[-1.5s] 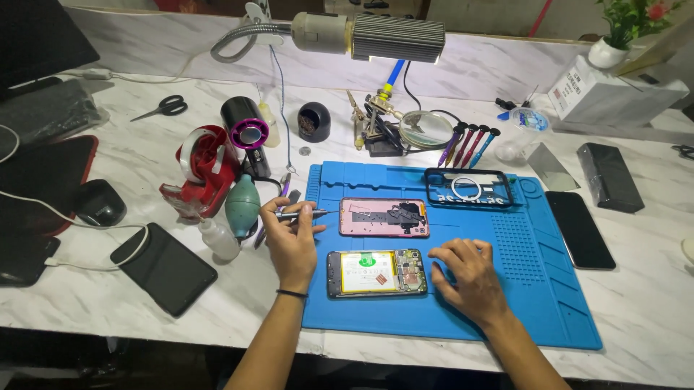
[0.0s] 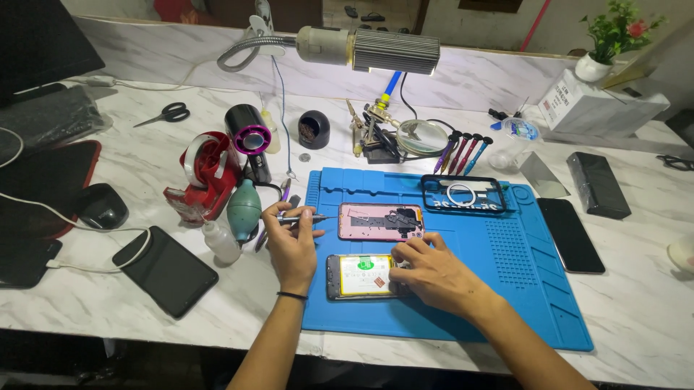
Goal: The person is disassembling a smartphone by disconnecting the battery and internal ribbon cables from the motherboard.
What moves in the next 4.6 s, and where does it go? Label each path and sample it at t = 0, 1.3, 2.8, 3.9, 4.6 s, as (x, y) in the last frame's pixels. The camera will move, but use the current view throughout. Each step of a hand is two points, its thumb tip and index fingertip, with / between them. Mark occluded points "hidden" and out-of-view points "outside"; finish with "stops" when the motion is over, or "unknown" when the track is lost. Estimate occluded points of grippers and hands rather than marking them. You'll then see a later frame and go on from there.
left hand: (305, 211)/(289, 206) (305, 211)/(291, 206) (304, 210)/(289, 206) (304, 209)/(288, 203) (300, 212)/(276, 201)
right hand: (402, 276)/(396, 281) (433, 246)/(431, 244) (452, 257)/(455, 256) (427, 213)/(444, 231) (434, 259)/(424, 256)

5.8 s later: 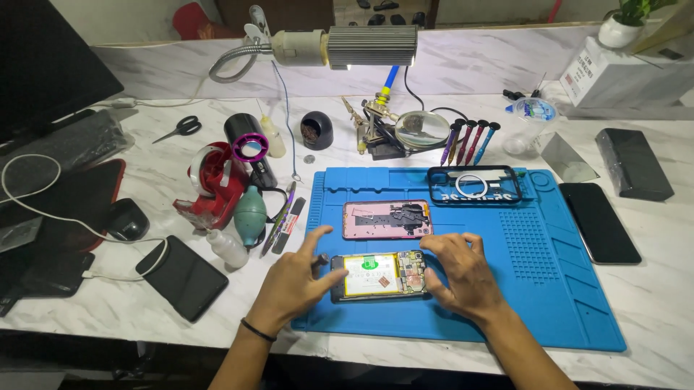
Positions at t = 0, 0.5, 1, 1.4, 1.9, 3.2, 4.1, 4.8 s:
opened smartphone with exposed battery: (378, 275) (381, 276) (383, 279) (384, 279) (385, 279) (471, 255) (416, 276) (419, 292)
silver precision screwdriver: (319, 263) hidden hidden hidden hidden hidden (323, 244) (323, 244)
small black plastic speaker cover: (337, 277) (337, 277) (339, 278) (339, 278) (339, 278) (465, 207) (413, 224) (408, 241)
left hand: (346, 273)/(332, 227) (350, 310)/(342, 260) (353, 307)/(343, 258) (353, 308)/(343, 258) (355, 309)/(345, 258) (316, 257)/(330, 223) (383, 254)/(381, 242) (377, 260)/(376, 242)
right hand: (428, 272)/(423, 248) (432, 273)/(419, 249) (444, 278)/(426, 253) (442, 276)/(425, 253) (421, 257)/(403, 245) (473, 245)/(464, 230) (421, 264)/(415, 246) (411, 264)/(406, 250)

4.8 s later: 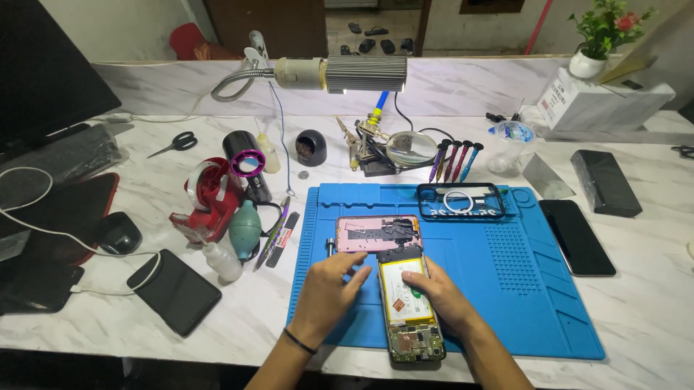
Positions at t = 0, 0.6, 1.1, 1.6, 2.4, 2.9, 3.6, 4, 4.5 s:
opened smartphone with exposed battery: (410, 303) (408, 308) (406, 308) (408, 309) (408, 310) (407, 307) (423, 305) (428, 304) (421, 310)
left hand: (370, 271)/(369, 254) (377, 268)/(376, 260) (375, 265)/(369, 266) (377, 267)/(370, 270) (374, 269)/(373, 264) (376, 267)/(371, 267) (378, 264)/(389, 246) (386, 267)/(391, 253) (391, 261)/(407, 247)
right hand: (402, 275)/(397, 262) (398, 279)/(394, 267) (396, 279)/(389, 271) (396, 278)/(391, 273) (394, 280)/(388, 274) (395, 278)/(390, 273) (414, 273)/(405, 266) (424, 273)/(415, 267) (417, 280)/(405, 266)

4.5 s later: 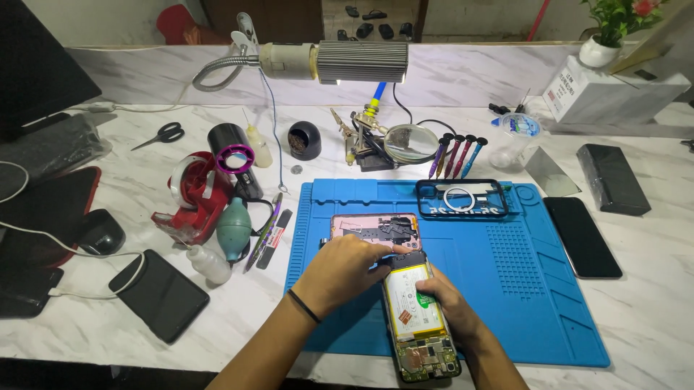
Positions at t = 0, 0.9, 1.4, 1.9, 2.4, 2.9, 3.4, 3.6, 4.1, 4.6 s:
opened smartphone with exposed battery: (420, 314) (410, 316) (410, 315) (415, 304) (396, 308) (397, 313) (398, 315) (400, 319) stops
flat metal pry tool with red label: (274, 239) (274, 239) (274, 239) (274, 239) (283, 222) (288, 212) (361, 255) (375, 270) (371, 267) (365, 263)
small black plastic speaker cover: (408, 260) (404, 261) (401, 262) (408, 253) (393, 255) (393, 259) (385, 263) (387, 264) (392, 264) (397, 265)
left hand: (388, 265)/(406, 249) (382, 274)/(375, 268) (378, 267)/(385, 260) (334, 237)/(342, 212) (270, 239)/(278, 244) (272, 226)/(279, 225) (364, 259)/(366, 251) (380, 281)/(383, 272) (385, 266)/(394, 261) (382, 272)/(387, 263)
right hand: (416, 284)/(403, 267) (405, 283)/(391, 248) (405, 284)/(391, 272) (416, 272)/(402, 251) (392, 281)/(385, 257) (394, 285)/(387, 258) (395, 285)/(384, 263) (403, 277)/(397, 290) (400, 277)/(394, 280) (392, 291)/(412, 234)

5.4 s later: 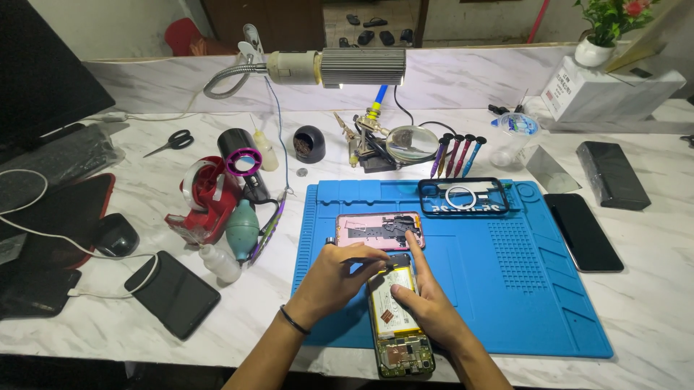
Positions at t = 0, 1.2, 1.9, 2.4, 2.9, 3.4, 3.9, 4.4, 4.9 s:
flat metal pry tool with red label: (367, 264) (369, 271) (377, 300) (382, 304) (378, 283) (377, 297) (287, 231) (288, 245) (290, 258)
small black plastic speaker cover: (397, 261) (398, 260) (394, 258) (394, 256) (395, 259) (392, 258) (387, 261) stops
left hand: (383, 268)/(389, 259) (387, 271)/(391, 264) (394, 288)/(396, 278) (395, 282)/(398, 278) (399, 275)/(393, 272) (392, 284)/(396, 275) (283, 247)/(286, 232) (329, 254)/(326, 231) (365, 278)/(370, 262)
right hand: (391, 286)/(410, 231) (390, 286)/(408, 231) (393, 279)/(408, 230) (405, 269)/(397, 238) (401, 273)/(395, 241) (404, 271)/(397, 240) (401, 274)/(400, 243) (395, 281)/(398, 243) (392, 282)/(394, 241)

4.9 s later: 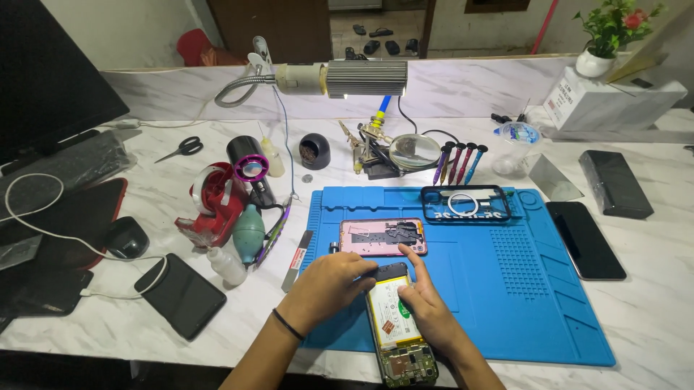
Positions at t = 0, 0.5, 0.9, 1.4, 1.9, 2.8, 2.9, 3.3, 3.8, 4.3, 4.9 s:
opened smartphone with exposed battery: (400, 323) (401, 322) (402, 321) (398, 323) (397, 324) (397, 324) (398, 323) (399, 324) (426, 316) (469, 319) (470, 315)
small black plastic speaker cover: (389, 271) (393, 270) (394, 269) (392, 270) (393, 270) (384, 252) (378, 246) (359, 239) (310, 234) (371, 224) (419, 234)
left hand: (370, 283)/(375, 268) (368, 279)/(369, 279) (369, 277)/(372, 274) (383, 281)/(370, 277) (383, 277)/(373, 276) (374, 259)/(381, 258) (369, 251)/(374, 259) (348, 243)/(344, 267) (301, 235)/(308, 241) (363, 226)/(367, 226) (416, 222)/(421, 219)
right hand: (397, 287)/(399, 247) (398, 286)/(401, 246) (400, 276)/(394, 247) (396, 279)/(386, 261) (396, 280)/(386, 260) (397, 279)/(388, 259) (397, 280)/(389, 259) (400, 280)/(392, 260) (431, 274)/(425, 249) (478, 277)/(471, 250) (478, 273)/(470, 248)

